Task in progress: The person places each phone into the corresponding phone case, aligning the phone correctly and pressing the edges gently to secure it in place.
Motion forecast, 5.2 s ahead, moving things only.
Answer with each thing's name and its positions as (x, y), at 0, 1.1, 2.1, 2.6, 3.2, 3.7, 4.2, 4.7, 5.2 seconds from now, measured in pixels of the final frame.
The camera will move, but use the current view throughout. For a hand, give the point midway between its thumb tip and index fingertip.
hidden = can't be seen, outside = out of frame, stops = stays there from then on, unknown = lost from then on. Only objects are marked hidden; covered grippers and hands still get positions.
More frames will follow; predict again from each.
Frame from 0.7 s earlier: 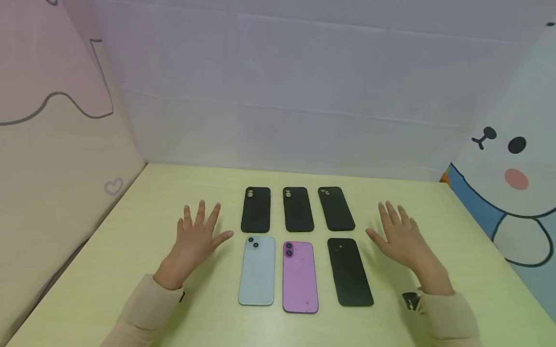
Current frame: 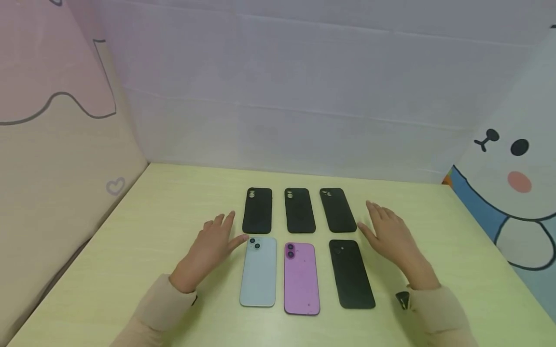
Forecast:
left hand: (239, 224) (259, 244) (266, 251) (268, 254) (269, 253) (269, 251) (266, 250) (257, 247) (255, 251)
right hand: (363, 214) (345, 212) (336, 214) (335, 214) (336, 214) (337, 213) (342, 213) (348, 208) (349, 207)

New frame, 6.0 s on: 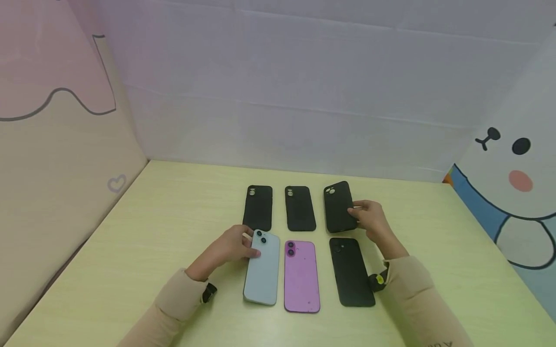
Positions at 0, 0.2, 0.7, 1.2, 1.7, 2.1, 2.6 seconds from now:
light blue phone: (262, 267) (263, 267) (261, 262) (261, 256) (262, 244) (263, 238) (267, 232)
left hand: (255, 245) (255, 245) (252, 240) (252, 235) (252, 226) (252, 221) (255, 215)

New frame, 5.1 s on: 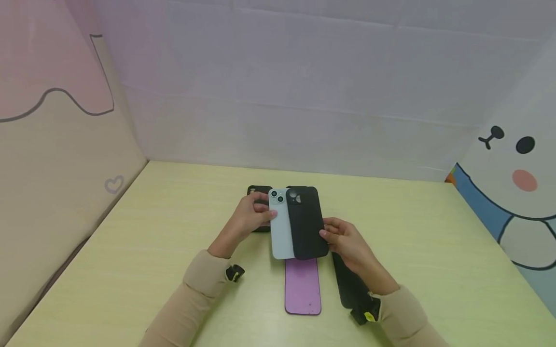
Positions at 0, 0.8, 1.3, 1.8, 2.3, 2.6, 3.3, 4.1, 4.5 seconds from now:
light blue phone: (286, 223) (290, 225) (293, 226) (295, 228) (296, 227) (297, 227) (298, 227) (300, 229) (302, 232)
left hand: (273, 207) (278, 208) (280, 209) (280, 210) (280, 209) (281, 206) (283, 207) (284, 209) (288, 211)

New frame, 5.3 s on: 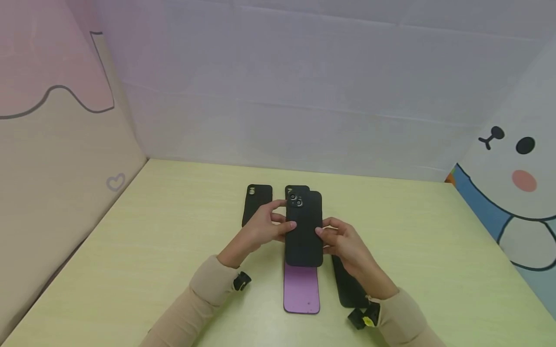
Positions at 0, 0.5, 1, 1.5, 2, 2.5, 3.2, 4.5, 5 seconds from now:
light blue phone: (304, 228) (303, 232) (304, 237) (301, 241) (300, 244) (301, 244) (307, 231) (311, 227) (312, 230)
black phone case: (304, 228) (303, 232) (304, 237) (301, 241) (300, 244) (301, 244) (307, 231) (311, 227) (312, 230)
left hand: (292, 214) (292, 215) (294, 217) (296, 220) (296, 222) (297, 224) (295, 226) (285, 217) (286, 221)
right hand: (314, 231) (314, 226) (319, 218) (322, 217) (323, 220) (325, 222) (337, 215) (337, 206) (337, 208)

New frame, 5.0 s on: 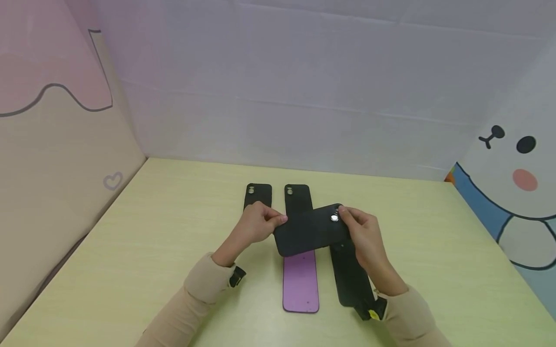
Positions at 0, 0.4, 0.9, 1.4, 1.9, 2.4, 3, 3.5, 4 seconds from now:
left hand: (285, 221) (284, 218) (287, 211) (288, 211) (288, 211) (289, 211) (288, 211) (286, 212) (283, 210)

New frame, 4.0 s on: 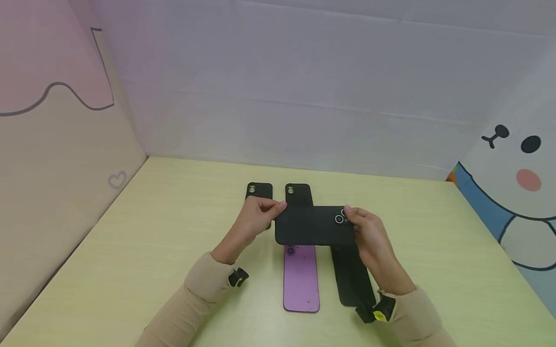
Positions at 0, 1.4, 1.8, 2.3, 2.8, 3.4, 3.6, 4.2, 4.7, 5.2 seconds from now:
light blue phone: (315, 226) (316, 221) (315, 222) (313, 221) (314, 221) (320, 215) (320, 215) (314, 206) (317, 207) (316, 219)
black phone case: (315, 226) (316, 221) (315, 222) (313, 221) (314, 221) (320, 215) (320, 215) (314, 206) (317, 207) (316, 219)
right hand: (343, 211) (348, 207) (347, 207) (345, 206) (347, 207) (352, 204) (350, 204) (338, 212) (343, 212) (345, 211)

